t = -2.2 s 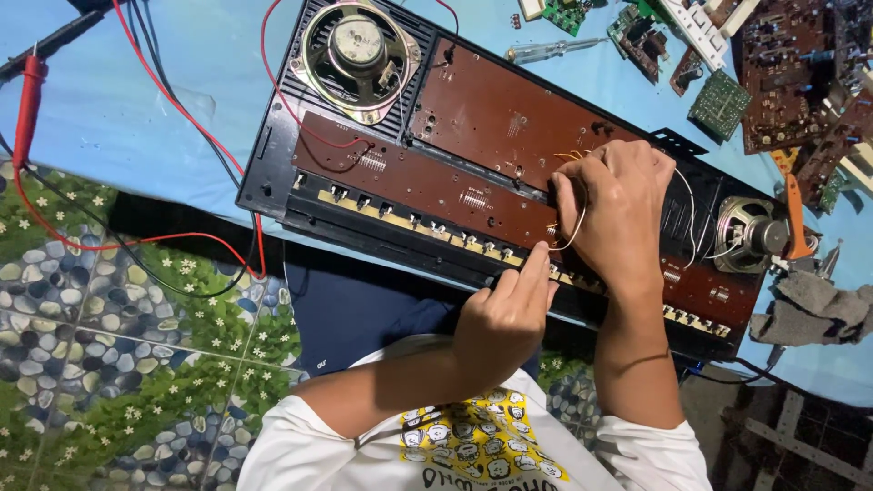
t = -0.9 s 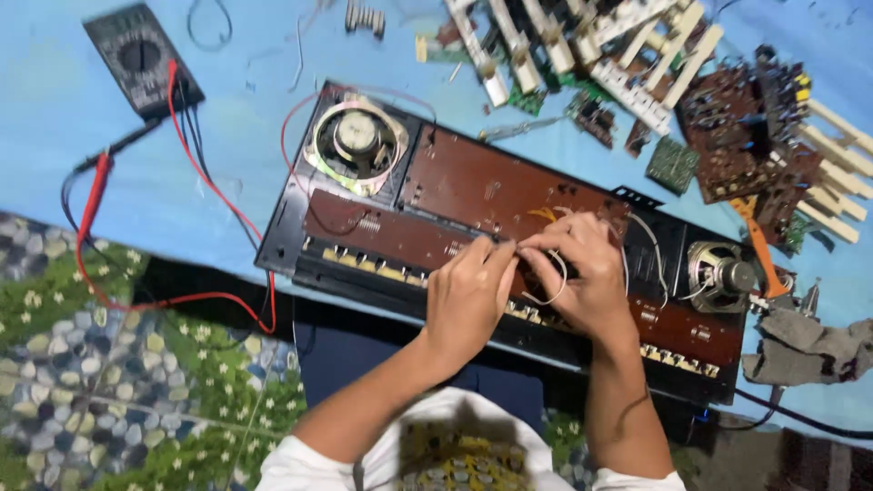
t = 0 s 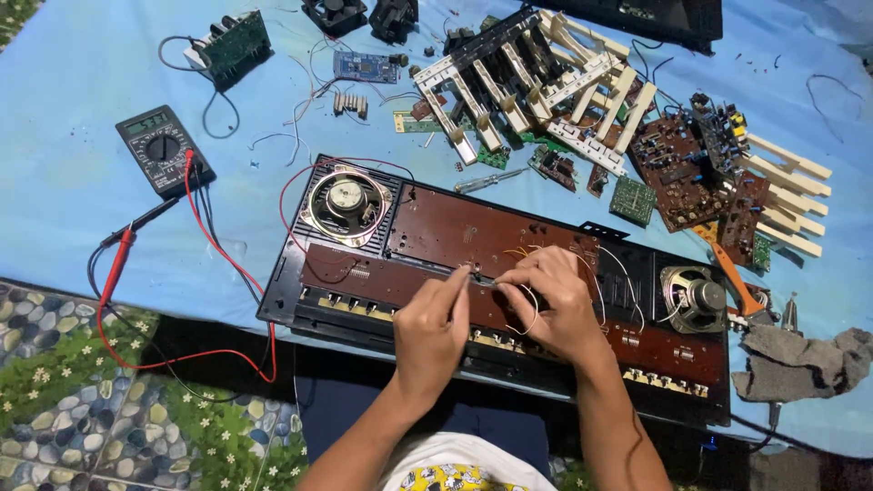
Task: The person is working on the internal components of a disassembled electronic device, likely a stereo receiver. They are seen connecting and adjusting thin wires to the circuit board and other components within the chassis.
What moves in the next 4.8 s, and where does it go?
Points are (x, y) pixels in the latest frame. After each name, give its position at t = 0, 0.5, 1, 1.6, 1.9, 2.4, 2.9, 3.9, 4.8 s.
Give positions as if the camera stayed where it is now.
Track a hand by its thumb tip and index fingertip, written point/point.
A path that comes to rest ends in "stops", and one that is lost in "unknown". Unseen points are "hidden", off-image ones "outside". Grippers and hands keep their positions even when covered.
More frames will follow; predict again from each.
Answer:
short thin white wire: (536, 303) (534, 301) (529, 307) (532, 287) (528, 289) (521, 291) stops
left hand: (464, 285)/(468, 270) (485, 300)/(488, 280) (477, 306)/(487, 280) (491, 335)/(503, 303) (517, 364)/(516, 330) (513, 360)/(499, 324) stops
right hand: (503, 283)/(503, 281) (501, 291)/(503, 283) (498, 298)/(499, 289) (512, 271)/(512, 266) (507, 268)/(512, 266) (501, 266)/(506, 267) stops

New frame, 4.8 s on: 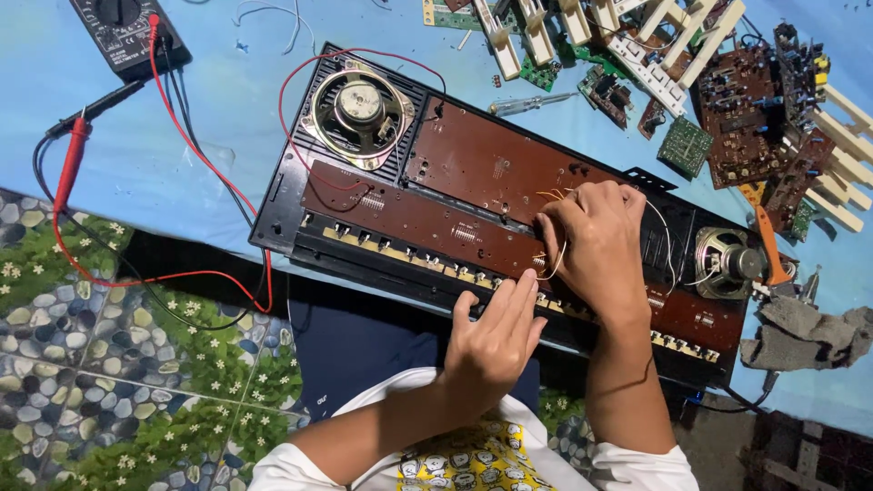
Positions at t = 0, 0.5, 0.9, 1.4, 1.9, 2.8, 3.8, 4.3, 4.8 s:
short thin white wire: (563, 247) (569, 241) (577, 253) (573, 259) (567, 263) (563, 267) (566, 261) (565, 262) (576, 241)
left hand: (539, 319)/(530, 281) (537, 318)/(533, 283) (506, 254)/(510, 225) (519, 244)/(525, 228) (515, 248)/(522, 239) (503, 246)/(518, 237) (505, 251)/(520, 247) (500, 248)/(515, 244) (537, 283)/(541, 270)
right hand: (544, 215)/(553, 216) (540, 217)/(545, 212) (541, 230)/(540, 227) (534, 241)/(534, 236) (528, 246)/(529, 243) (529, 252)/(530, 249) (528, 246)/(529, 243) (527, 246)/(529, 245) (545, 217)/(547, 216)

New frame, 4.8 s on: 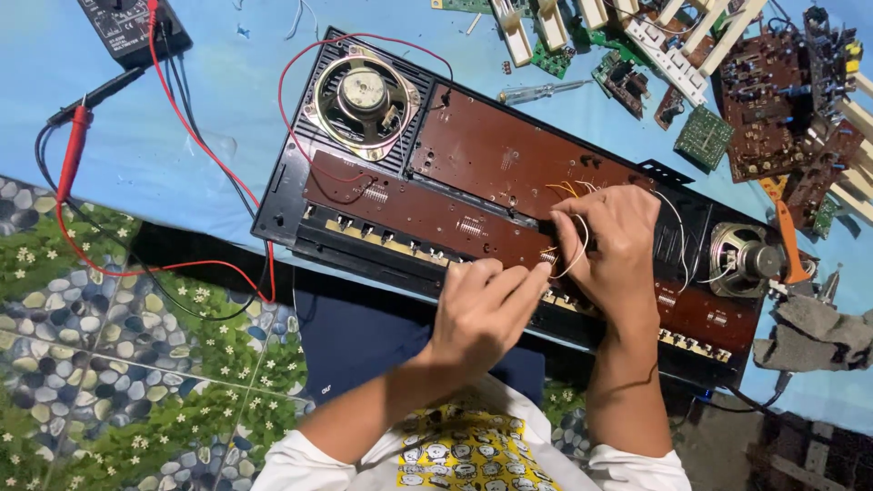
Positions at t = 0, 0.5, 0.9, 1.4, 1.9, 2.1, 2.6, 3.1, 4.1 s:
short thin white wire: (587, 236) (579, 229) (579, 226) (579, 227) (578, 227) (577, 226) (576, 226) (574, 227) (580, 252)
left hand: (543, 280)/(548, 267) (541, 291)/(550, 278) (551, 306)/(555, 292) (550, 304)/(555, 292) (551, 306)/(557, 292) (551, 307)/(556, 293) (553, 305)/(557, 291) (552, 306)/(558, 291) (526, 235)/(530, 219)
right hand: (555, 209)/(558, 209) (552, 204)/(556, 202) (549, 202)/(555, 204) (551, 204)/(556, 206) (551, 205)/(556, 207) (550, 203)/(556, 207) (551, 204)/(556, 207) (548, 204)/(554, 208) (536, 230)/(537, 226)

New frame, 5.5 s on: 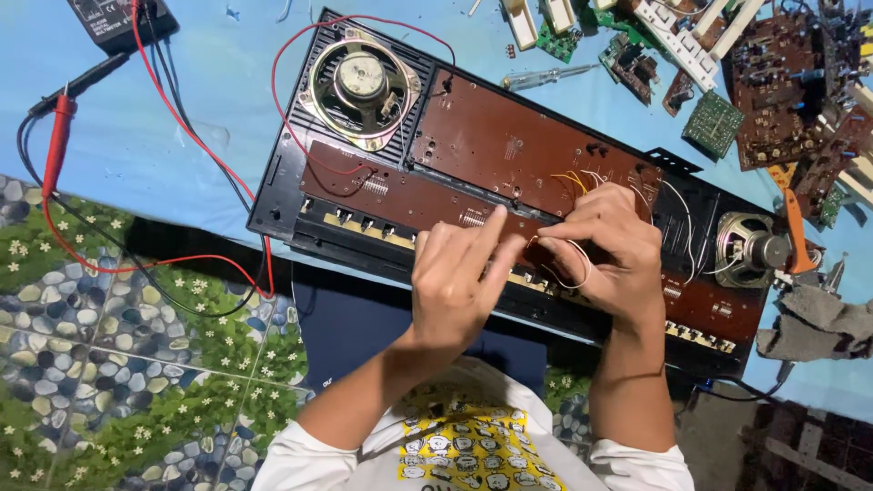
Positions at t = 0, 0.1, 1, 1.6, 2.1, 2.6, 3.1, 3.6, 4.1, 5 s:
short thin white wire: (585, 258) (584, 257) (581, 258) (565, 263) (579, 256) (576, 255) (566, 263) (583, 251) (582, 262) (582, 261)
left hand: (517, 236)/(510, 214) (523, 239)/(514, 214) (516, 238)/(523, 229) (504, 231)/(517, 221) (500, 233)/(495, 213) (518, 242)/(525, 229) (511, 235)/(518, 226) (524, 241)/(534, 225) (531, 260)/(542, 244) (507, 248)/(522, 240)
right hand: (545, 236)/(546, 234) (542, 233)/(543, 231) (537, 236)/(540, 236) (530, 243)/(531, 244) (540, 236)/(541, 234) (539, 237)/(539, 232) (529, 243)/(531, 243) (542, 228)/(544, 226) (545, 241)/(548, 238) (545, 241)/(548, 240)

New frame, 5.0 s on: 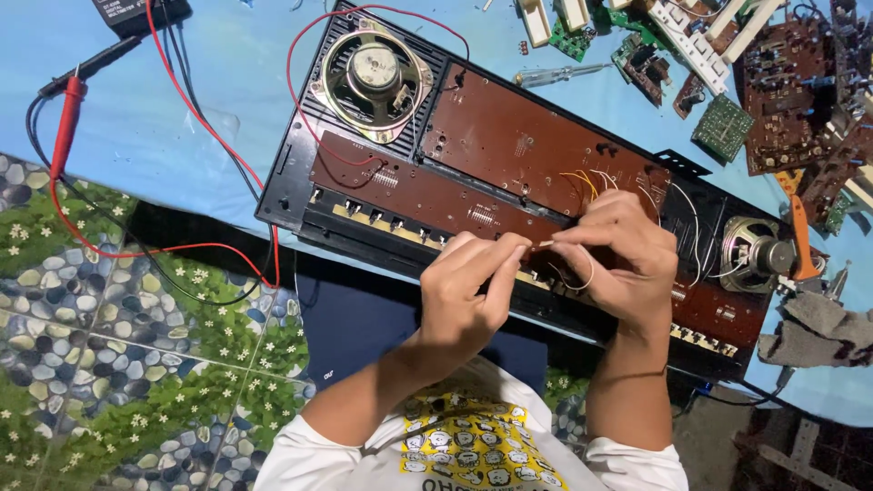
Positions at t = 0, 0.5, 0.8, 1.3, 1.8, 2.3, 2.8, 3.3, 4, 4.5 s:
short thin white wire: (591, 261) (604, 229) (608, 243) (624, 283) (625, 257) (684, 292) (607, 286) (606, 314) (575, 300) (569, 295)
left hand: (517, 244)/(533, 236) (546, 275)/(552, 263) (546, 268)/(547, 256) (550, 283)/(559, 263) (537, 273)/(531, 252) (533, 275)/(529, 254) (523, 278)/(533, 259) (511, 270)/(517, 242) (502, 268)/(508, 257) (499, 265)/(506, 257)
right hand: (554, 239)/(557, 238) (579, 203)/(587, 202) (584, 215)/(587, 209) (615, 252)/(629, 244) (692, 235)/(697, 245) (746, 238)/(744, 255) (615, 235)/(623, 230) (586, 268)/(593, 256) (570, 260)/(571, 260) (567, 258)/(570, 260)

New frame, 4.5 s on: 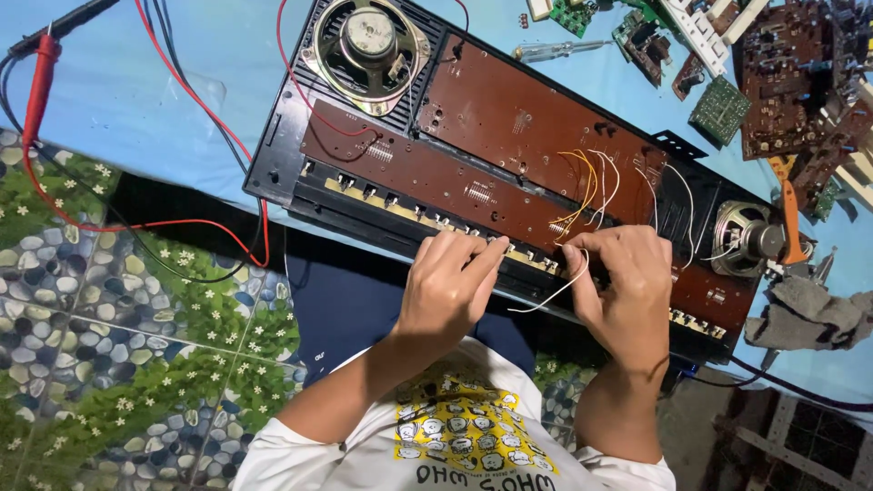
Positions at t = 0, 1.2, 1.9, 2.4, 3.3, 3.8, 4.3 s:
left hand: (500, 251)/(506, 244) (497, 254)/(505, 245) (538, 266)/(540, 238) (539, 265)/(542, 235) (536, 266)/(539, 238) (533, 266)/(536, 239) (530, 272)/(532, 241)
right hand: (567, 246)/(570, 248) (565, 249)/(567, 248) (565, 251)/(565, 248) (562, 251)/(562, 249) stops

